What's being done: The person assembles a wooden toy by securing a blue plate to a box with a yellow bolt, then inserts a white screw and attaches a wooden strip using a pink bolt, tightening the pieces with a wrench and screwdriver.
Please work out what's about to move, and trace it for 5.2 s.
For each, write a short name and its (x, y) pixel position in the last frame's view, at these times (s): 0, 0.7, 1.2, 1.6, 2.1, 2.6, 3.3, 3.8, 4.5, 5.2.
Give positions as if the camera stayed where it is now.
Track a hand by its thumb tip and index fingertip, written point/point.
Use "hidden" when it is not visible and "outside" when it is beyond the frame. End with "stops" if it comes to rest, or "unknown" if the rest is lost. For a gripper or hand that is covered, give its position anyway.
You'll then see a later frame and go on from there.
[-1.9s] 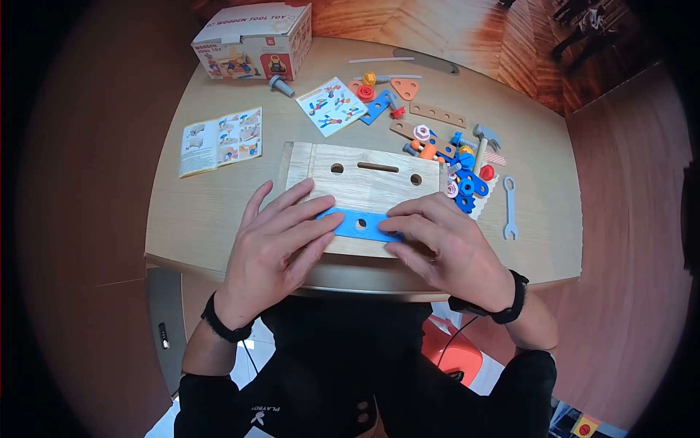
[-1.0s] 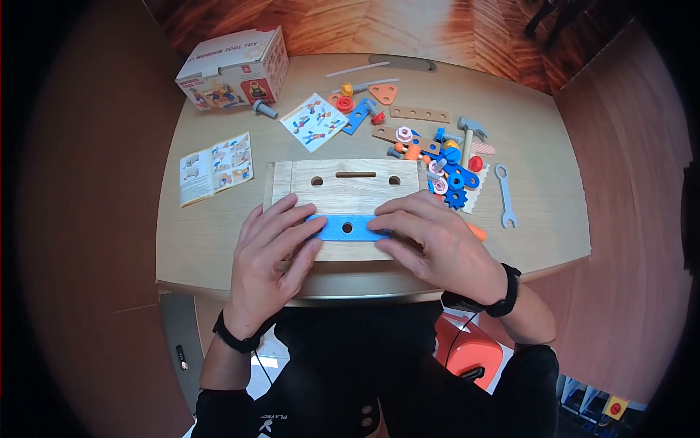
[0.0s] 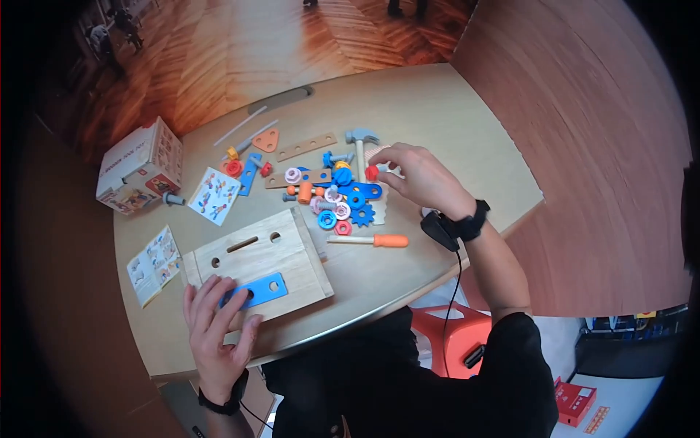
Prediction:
light blue three-hole plate: (252, 293) (239, 298) (239, 299) (235, 304) (233, 307) (237, 304) (248, 295) (248, 295) (258, 285) (245, 292)
yellow-headed bolt: (341, 166) (344, 164) (280, 244) (240, 289) (239, 294) (248, 293) (248, 293) (248, 293) (250, 290) (240, 291)
left hand: (252, 320)/(242, 294) (253, 319)/(221, 283) (245, 313)/(226, 285) (244, 315)/(223, 287) (242, 316)/(223, 287) (245, 314)/(227, 288) (252, 318)/(234, 285) (262, 371)/(265, 370) (268, 317)/(259, 295) (245, 329)/(241, 293)
right hand: (383, 177)/(371, 162) (355, 170)/(340, 158) (287, 272)/(257, 229) (244, 311)/(222, 284) (240, 321)/(232, 275) (219, 307)/(237, 280) (411, 216)/(415, 207) (371, 215)/(369, 206) (269, 167)/(264, 163) (353, 180)/(348, 175)

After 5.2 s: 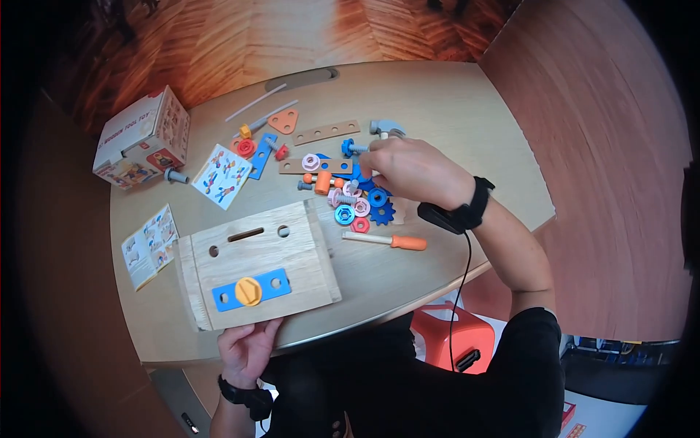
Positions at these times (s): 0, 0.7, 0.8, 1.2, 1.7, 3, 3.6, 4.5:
wooden toolbox: (257, 266) (253, 265) (250, 267) (244, 273) (242, 279) (223, 289) (223, 285) (240, 284)
light blue three-hole plate: (252, 290) (249, 291) (250, 290) (249, 290) (245, 293) (222, 303) (219, 293) hidden
yellow-headed bolt: (248, 291) (245, 291) (244, 290) (244, 293) (241, 296) (215, 328) (209, 318) (247, 233)
yellow nut: hidden (369, 187) (366, 189) (364, 187) (370, 184) hidden hidden (238, 285)
left hand: (249, 328)/(245, 287) (260, 323)/(254, 282) (260, 322)/(256, 281) (261, 326)/(261, 281) (262, 332)/(272, 297) (248, 304)/(255, 290) (228, 305)/(242, 281) (217, 275)/(236, 261)
right hand: (379, 177)/(374, 171) (376, 195)/(378, 186) (376, 192)/(380, 186) (373, 194)/(380, 190) (382, 180)/(387, 175) (254, 312)/(227, 293) (245, 304)/(226, 281) (257, 226)/(255, 226)

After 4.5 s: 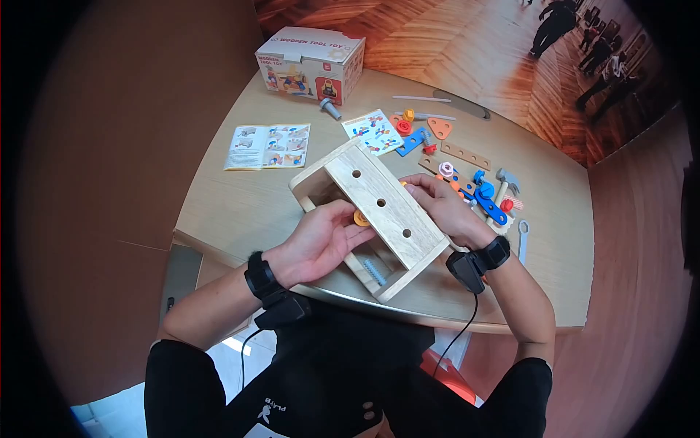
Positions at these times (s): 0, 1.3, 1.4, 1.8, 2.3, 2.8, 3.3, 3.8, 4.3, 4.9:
wooden toolbox: (370, 217) (374, 220) (374, 220) (376, 219) (378, 219) (385, 220) (385, 223) stops
light blue three-hole plate: hidden (401, 182) (402, 182) (408, 188) (414, 195) (418, 200) (419, 206) (422, 207) (419, 201) (419, 207)
yellow-headed bolt: (404, 184) (410, 192) (411, 192) (410, 195) (412, 195) (411, 201) (420, 204) (421, 202) (418, 206) (416, 205)
left hand: (352, 199)/(371, 200) (382, 221)/(385, 198) (381, 222)/(384, 198) (381, 221)/(384, 198) (382, 221)/(384, 202) (380, 227)/(384, 206) (378, 229)/(382, 206) (382, 228)/(384, 207) (384, 231)/(388, 210) (378, 231)/(381, 211)
right hand: (405, 186)/(396, 186) (413, 202)/(400, 188) (413, 197)/(400, 188) (406, 170)/(416, 210) (416, 173)/(406, 195) (407, 180)/(416, 205) (423, 184)/(417, 206) (431, 183)/(425, 198) (417, 189)/(422, 213) (482, 210)/(485, 222)

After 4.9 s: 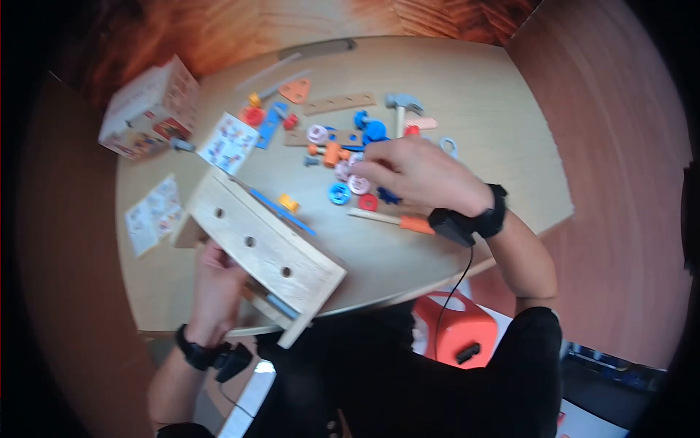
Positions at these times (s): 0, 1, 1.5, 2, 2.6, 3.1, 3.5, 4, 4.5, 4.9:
wooden toolbox: (257, 252) (257, 254) (245, 232) (246, 229) (241, 240) (237, 239) (249, 241) (247, 238) (246, 240) (242, 243)
light blue three-hole plate: (282, 211) (283, 210) (287, 203) (290, 206) (285, 225) (285, 228) (302, 238) (282, 234) (283, 239) (287, 248)
yellow-headed bolt: (288, 204) (288, 203) (296, 198) (298, 203) (292, 223) (291, 224) (308, 233) (297, 238) (296, 239) (296, 246)
orange-handled screwdriver: (394, 220) (397, 185) (378, 189) (369, 195) (354, 219) (357, 216) (337, 209) (366, 242) (356, 245) (357, 246)
left hand: (260, 257)/(253, 234) (255, 246)/(260, 232) (245, 227)/(252, 211) (238, 225)/(249, 210) (235, 236)/(245, 218) (240, 238)/(249, 223) (253, 244)/(261, 224) (241, 238)/(250, 218) (241, 240)/(248, 221) (242, 245)/(249, 225)
right hand: (358, 173)/(377, 179) (431, 195)/(428, 175) (409, 198)/(404, 176) (403, 203)/(400, 178) (391, 211)/(383, 201) (381, 228)/(378, 206) (367, 227)/(367, 221) (392, 253)/(386, 239) (381, 257)/(376, 241) (382, 256)/(375, 240)

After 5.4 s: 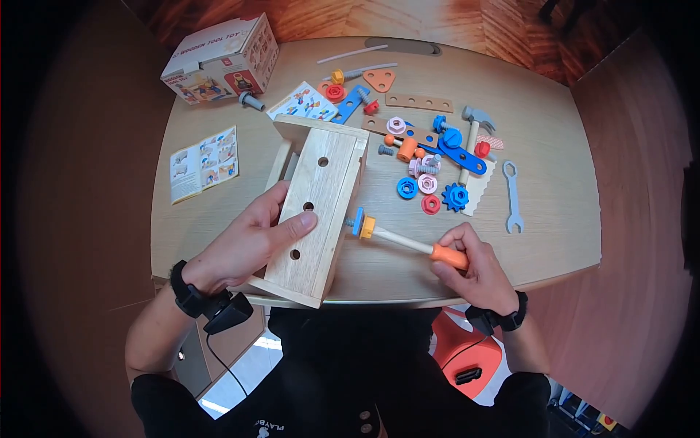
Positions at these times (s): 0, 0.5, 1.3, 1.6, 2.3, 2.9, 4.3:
light blue three-hole plate: (359, 221) (360, 220) (354, 218) (355, 221) (355, 222) (354, 224) (340, 223)
yellow-headed bolt: (367, 227) (367, 226) (363, 225) (366, 225) (365, 226) (363, 222) (348, 238)
orange-handled screwdriver: (421, 247) (418, 243) (417, 246) (421, 246) (411, 252) (412, 249) (523, 196)
gray toy wrench: (513, 197) (513, 197) (513, 197) (513, 197) (513, 197) (513, 197) (483, 217)
left hand: (317, 211)/(321, 193) (316, 215)/(321, 193) (317, 213)/(321, 191) (316, 212)/(322, 191) (318, 212)/(324, 192) (316, 214)/(322, 193) (295, 257)/(287, 169)
right hand: (440, 253)/(436, 250) (433, 256)/(438, 246) (434, 259)/(441, 250) (436, 254)/(441, 251) (424, 253)/(426, 266) (420, 261)/(423, 259) (490, 251)/(503, 233)

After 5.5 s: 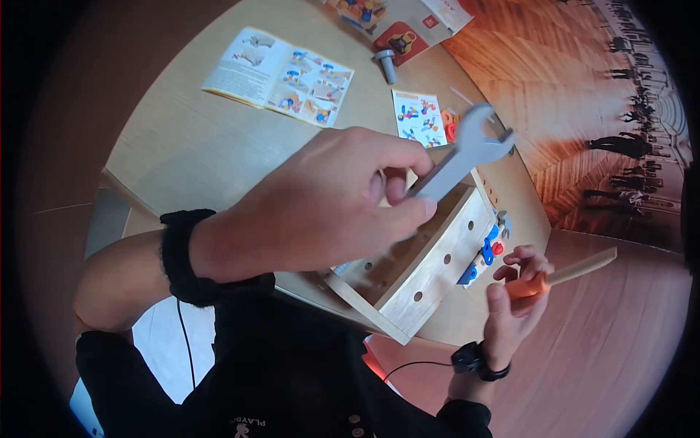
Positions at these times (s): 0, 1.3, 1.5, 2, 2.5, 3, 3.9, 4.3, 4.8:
wooden toolbox: (421, 261) (447, 262) (447, 269) (435, 273) (435, 260) (430, 260) (433, 260) (431, 258) (425, 278)
orange-handled screwdriver: (556, 277) (497, 271) (497, 275) stops
gray toy wrench: (446, 175) (447, 236) (458, 243) (487, 245) (362, 178) (415, 257) (434, 260) (400, 225) (497, 224)
left hand: (417, 213)/(410, 192) (449, 251)/(449, 229) (457, 253)/(458, 233) (484, 246)/(487, 233) (396, 143)/(404, 154) (402, 262)/(418, 246) (429, 251)/(429, 235) (392, 234)/(382, 212) (500, 249)/(495, 222)
right hand: (480, 289)/(520, 268) (466, 297)/(471, 265) (467, 298)/(473, 268) (470, 304)/(473, 266) (463, 304)/(476, 266) (457, 306)/(471, 272) (467, 304)/(473, 270) stops

